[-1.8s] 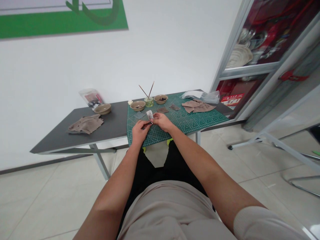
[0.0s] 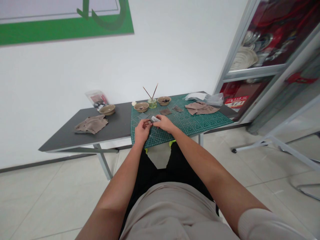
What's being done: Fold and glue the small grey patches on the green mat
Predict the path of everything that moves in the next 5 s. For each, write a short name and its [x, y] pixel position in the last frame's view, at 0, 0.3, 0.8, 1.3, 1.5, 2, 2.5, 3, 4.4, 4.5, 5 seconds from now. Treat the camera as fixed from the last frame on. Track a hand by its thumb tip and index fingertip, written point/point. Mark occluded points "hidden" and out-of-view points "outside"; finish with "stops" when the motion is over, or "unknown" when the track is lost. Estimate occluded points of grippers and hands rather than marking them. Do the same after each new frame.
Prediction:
small grey patch with white backing: [155, 119] [154, 120] [151, 121] [150, 121] [151, 121] [151, 120] [151, 121] [149, 121] [160, 105] [161, 105] [155, 111]
right hand: [153, 124]/[153, 123] [153, 123]/[153, 121] [152, 124]/[147, 120] [153, 124]/[147, 119] [152, 123]/[148, 119] [152, 123]/[148, 120] [152, 124]/[147, 120] [152, 124]/[147, 119] [160, 107]/[160, 106] [160, 108]/[161, 106] [158, 112]/[157, 111]

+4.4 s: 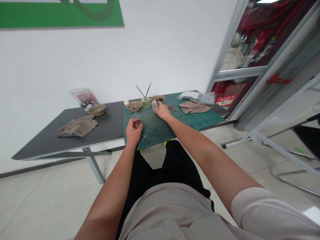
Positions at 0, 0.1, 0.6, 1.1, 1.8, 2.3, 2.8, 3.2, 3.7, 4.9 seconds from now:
small grey patch with white backing: [154, 105] [155, 105] [149, 111] hidden hidden hidden hidden hidden hidden hidden
small grey patch with white backing: [136, 116] [136, 116] [136, 116] [136, 116] [135, 117] [134, 117] [137, 118] [148, 117] stops
small dark brown piece: [137, 123] [137, 123] [136, 123] [136, 124] [129, 123] [129, 123] [134, 122] [137, 120] [140, 119] [142, 120]
left hand: [142, 123]/[140, 121] [142, 123]/[139, 121] [142, 123]/[139, 121] [141, 123]/[139, 121] [134, 121]/[129, 120] [133, 120]/[129, 120] [138, 121]/[135, 119] [140, 120]/[138, 118] [143, 119]/[143, 118] [144, 122]/[145, 120]
right hand: [154, 107]/[154, 106] [154, 107]/[155, 105] [152, 111]/[151, 110] [147, 113]/[144, 112] [135, 121]/[136, 115] [134, 118]/[135, 117] [137, 120]/[137, 120] [145, 117]/[144, 115] [146, 119]/[148, 115] [144, 119]/[146, 119]

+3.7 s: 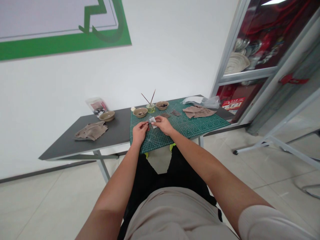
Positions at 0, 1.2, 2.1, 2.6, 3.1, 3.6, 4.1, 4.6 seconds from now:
right hand: [151, 124]/[153, 120] [149, 124]/[151, 124] [151, 124]/[152, 124] [154, 120]/[152, 122] [152, 123]/[154, 121] [152, 121]/[154, 122] [150, 123]/[152, 124] [149, 124]/[152, 127]

